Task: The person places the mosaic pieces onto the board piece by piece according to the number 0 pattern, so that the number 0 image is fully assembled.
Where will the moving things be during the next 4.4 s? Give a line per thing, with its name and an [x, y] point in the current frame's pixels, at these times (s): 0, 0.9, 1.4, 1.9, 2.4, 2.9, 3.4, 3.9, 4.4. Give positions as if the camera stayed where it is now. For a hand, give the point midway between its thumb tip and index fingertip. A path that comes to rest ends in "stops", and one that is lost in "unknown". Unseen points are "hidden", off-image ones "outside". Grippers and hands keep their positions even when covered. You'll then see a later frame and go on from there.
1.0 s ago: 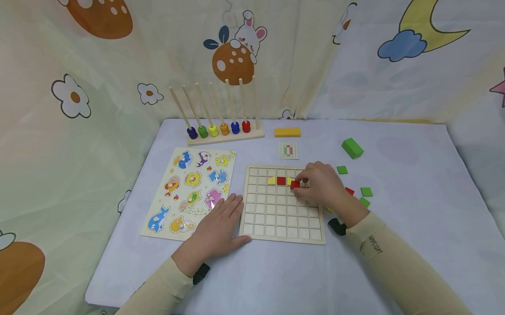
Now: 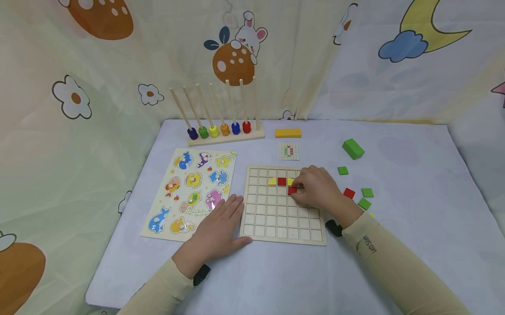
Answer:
right hand: [295, 192] [298, 187] [311, 174] [323, 170] [338, 174] [350, 179] [353, 188] [355, 194] [354, 193]

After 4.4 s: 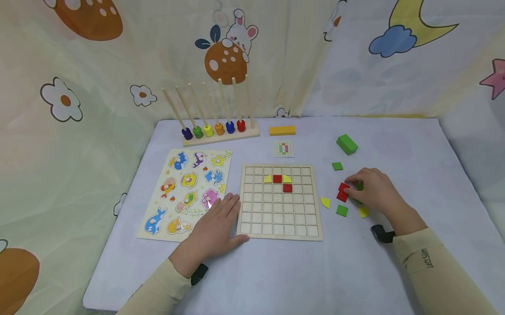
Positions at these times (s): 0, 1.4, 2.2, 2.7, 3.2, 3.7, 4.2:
red square tile: [344, 187] [345, 184] [330, 178] [306, 180] [292, 188] [290, 195] [289, 197]
right hand: [349, 188] [349, 188] [334, 181] [309, 183] [295, 192] [291, 197] [290, 198]

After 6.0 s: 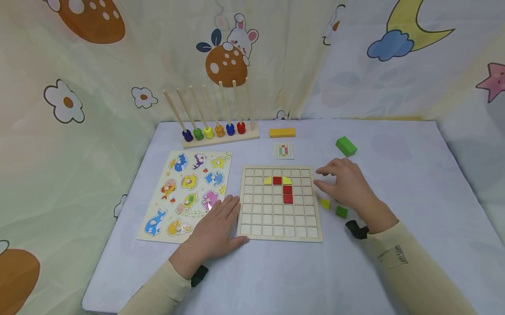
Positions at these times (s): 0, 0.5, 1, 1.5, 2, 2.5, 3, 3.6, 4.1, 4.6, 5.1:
red square tile: [341, 199] [341, 199] [341, 199] [341, 199] [342, 197] [341, 197] [339, 195] [324, 184] [302, 191] [291, 204] [289, 208]
right hand: [320, 179] [331, 180] [341, 187] [343, 194] [345, 202] [346, 202] [343, 200] [328, 187] [305, 195] [293, 206] [292, 209]

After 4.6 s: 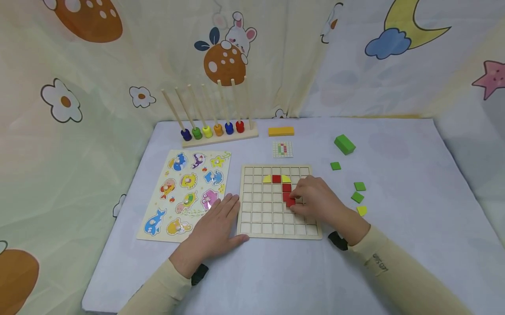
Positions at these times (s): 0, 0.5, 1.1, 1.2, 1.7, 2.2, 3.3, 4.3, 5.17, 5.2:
right hand: [293, 204] [291, 208] [291, 208] [291, 209] [291, 209] [299, 204] [331, 195] [370, 210] [368, 215] [368, 215]

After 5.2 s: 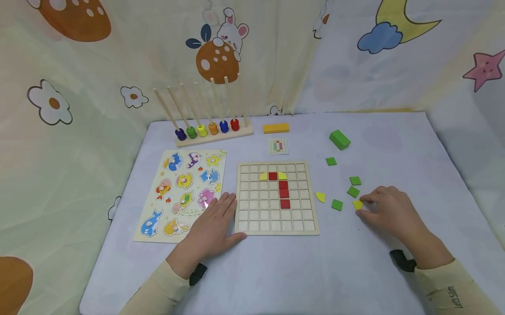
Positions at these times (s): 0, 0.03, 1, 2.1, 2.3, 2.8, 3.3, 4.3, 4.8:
yellow quarter-circle tile: [358, 205] [358, 205] [358, 204] [331, 196] [321, 195] [304, 198] [293, 205] [286, 213] [286, 213]
right hand: [364, 209] [364, 209] [362, 208] [336, 199] [326, 198] [307, 201] [296, 208] [290, 215] [289, 217]

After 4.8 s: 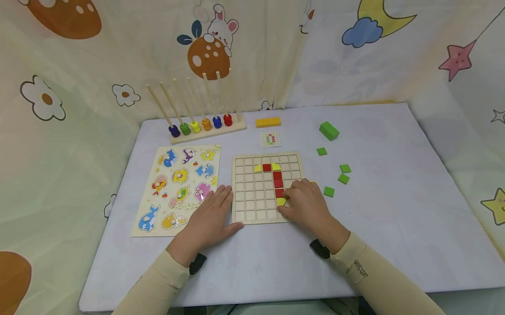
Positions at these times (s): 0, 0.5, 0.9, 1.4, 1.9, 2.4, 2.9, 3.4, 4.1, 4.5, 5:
right hand: [284, 205] [283, 205] [285, 204] [289, 201] [288, 200] [301, 186] [322, 174] [336, 177] [335, 190] [334, 195] [334, 195]

